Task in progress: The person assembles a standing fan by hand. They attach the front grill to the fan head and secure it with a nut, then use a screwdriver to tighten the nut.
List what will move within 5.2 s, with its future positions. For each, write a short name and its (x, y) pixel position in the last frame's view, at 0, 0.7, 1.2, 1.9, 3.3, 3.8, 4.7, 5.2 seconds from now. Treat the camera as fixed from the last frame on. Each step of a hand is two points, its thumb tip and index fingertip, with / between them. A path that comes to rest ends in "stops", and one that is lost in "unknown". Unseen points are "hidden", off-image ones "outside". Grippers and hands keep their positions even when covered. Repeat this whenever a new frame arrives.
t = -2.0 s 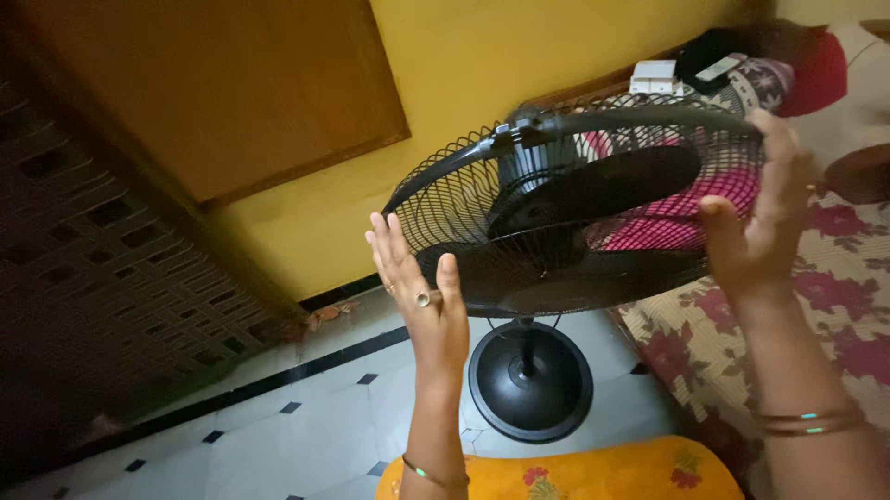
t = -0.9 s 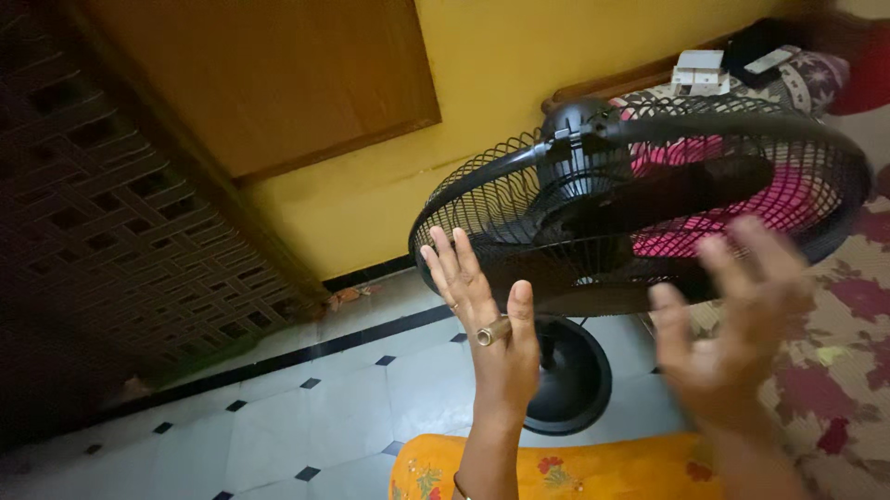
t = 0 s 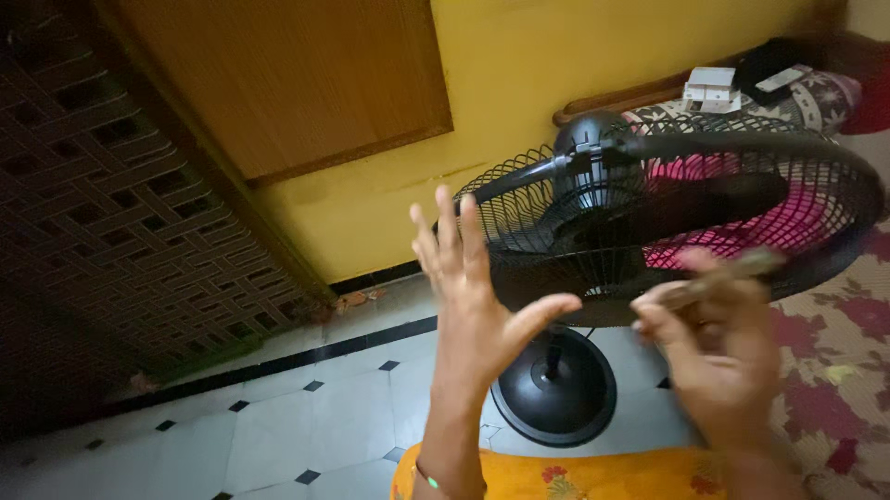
clear-handled screwdriver: (712, 282) (792, 203) (810, 41) (739, 37) (610, 120) stops
left hand: (582, 306)/(468, 197) (612, 249)/(550, 131) (605, 254)/(542, 135) (557, 257)/(516, 145) (516, 252)/(484, 143) (512, 249)/(480, 143) (561, 248)/(512, 132) (562, 250)/(511, 133)
right hand: (650, 308)/(685, 262) (709, 216)/(842, 126) (730, 98)/(809, 20) (669, 82)/outside (625, 100)/(637, 100) (625, 84)/(635, 86) (624, 103)/(647, 91) (637, 90)/(653, 92)

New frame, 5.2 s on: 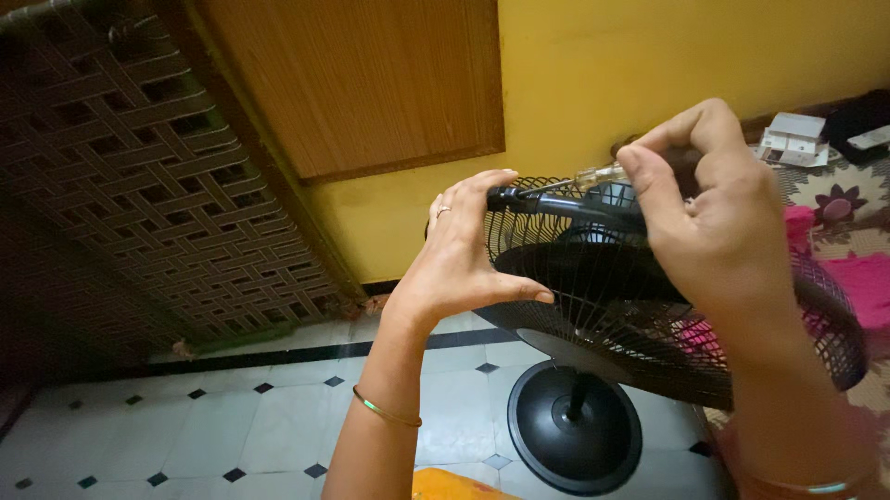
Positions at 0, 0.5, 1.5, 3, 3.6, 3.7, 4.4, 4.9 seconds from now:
black standing fan: (626, 289) (624, 291) (612, 288) (590, 291) stops
left hand: (546, 299)/(509, 172) (549, 297)/(510, 171) (546, 289)/(506, 168) (558, 287)/(510, 167) (561, 290)/(510, 171) (562, 290)/(511, 172) (569, 293)/(506, 176) (574, 295)/(509, 178)
right hand: (631, 149)/(650, 153) (622, 186)/(636, 176) (610, 189)/(640, 185) (619, 182)/(649, 179) (628, 197)/(640, 185) (632, 189)/(640, 192) (648, 214)/(631, 164) (623, 194)/(635, 177)

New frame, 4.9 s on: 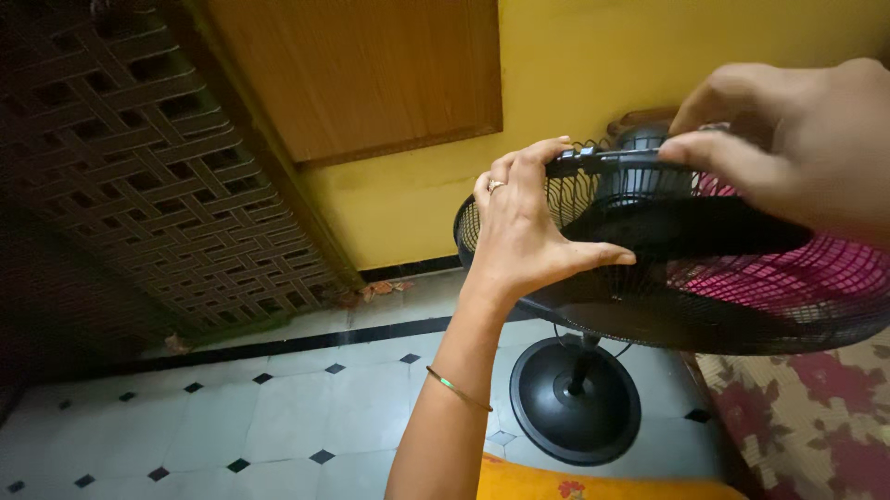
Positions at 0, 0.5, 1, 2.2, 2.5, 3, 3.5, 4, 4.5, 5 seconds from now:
black standing fan: (647, 254) (647, 254) (652, 253) (655, 253) (658, 250) (661, 256) (646, 251) (581, 262) (592, 219) (637, 277)
clear-handled screwdriver: (658, 151) (669, 144) (670, 154) (670, 151) (681, 164) (784, 92) (786, 195) (690, 225) (655, 221) (611, 114)
left hand: (627, 260)/(561, 141) (629, 260)/(562, 142) (635, 260)/(569, 143) (641, 262)/(579, 144) (643, 261)/(581, 143) (632, 262)/(575, 143) (551, 223)/(490, 124) (485, 209)/(447, 184) (603, 215)/(536, 145) (624, 211)/(608, 181)
right hand: (683, 154)/(692, 136) (698, 166)/(690, 132) (688, 164)/(699, 141) (693, 182)/(697, 141) (671, 156)/(699, 171) (791, 117)/(782, 90) (733, 248)/(783, 194) (610, 292)/(669, 234) (589, 294)/(636, 232) (635, 159)/(634, 106)

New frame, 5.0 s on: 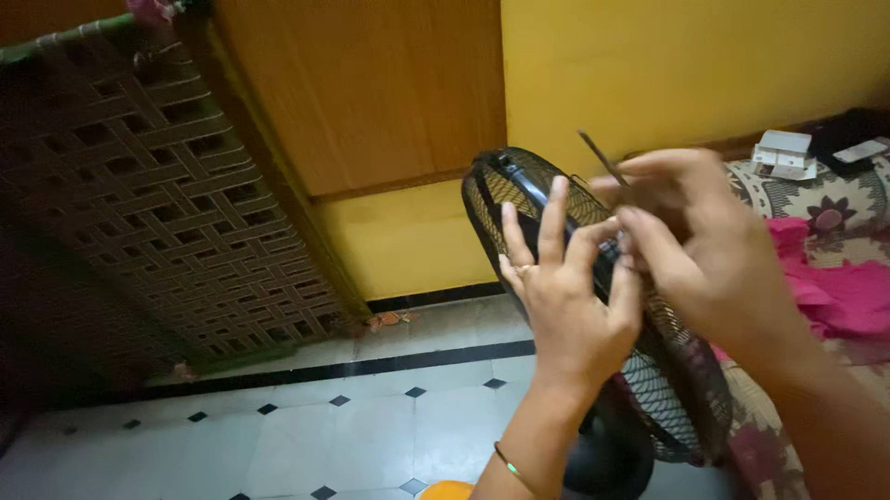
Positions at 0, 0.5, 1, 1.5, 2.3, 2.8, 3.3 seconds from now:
black standing fan: (642, 326) (654, 330) (619, 308) (617, 309) (620, 304) stops
clear-handled screwdriver: (615, 172) (545, 147) (553, 162) (546, 164) (568, 163) (554, 170) (564, 165)
left hand: (629, 262)/(613, 232) (645, 265)/(616, 210) (671, 265)/(639, 218) (669, 265)/(638, 220) (683, 275)/(666, 227) (689, 277)/(688, 244) (689, 279)/(692, 256)
right hand: (638, 215)/(637, 166) (560, 168)/(555, 145) (576, 182)/(574, 163) (577, 186)/(582, 167) (583, 158)/(589, 155) (616, 178)/(616, 167) (582, 164)/(598, 150)

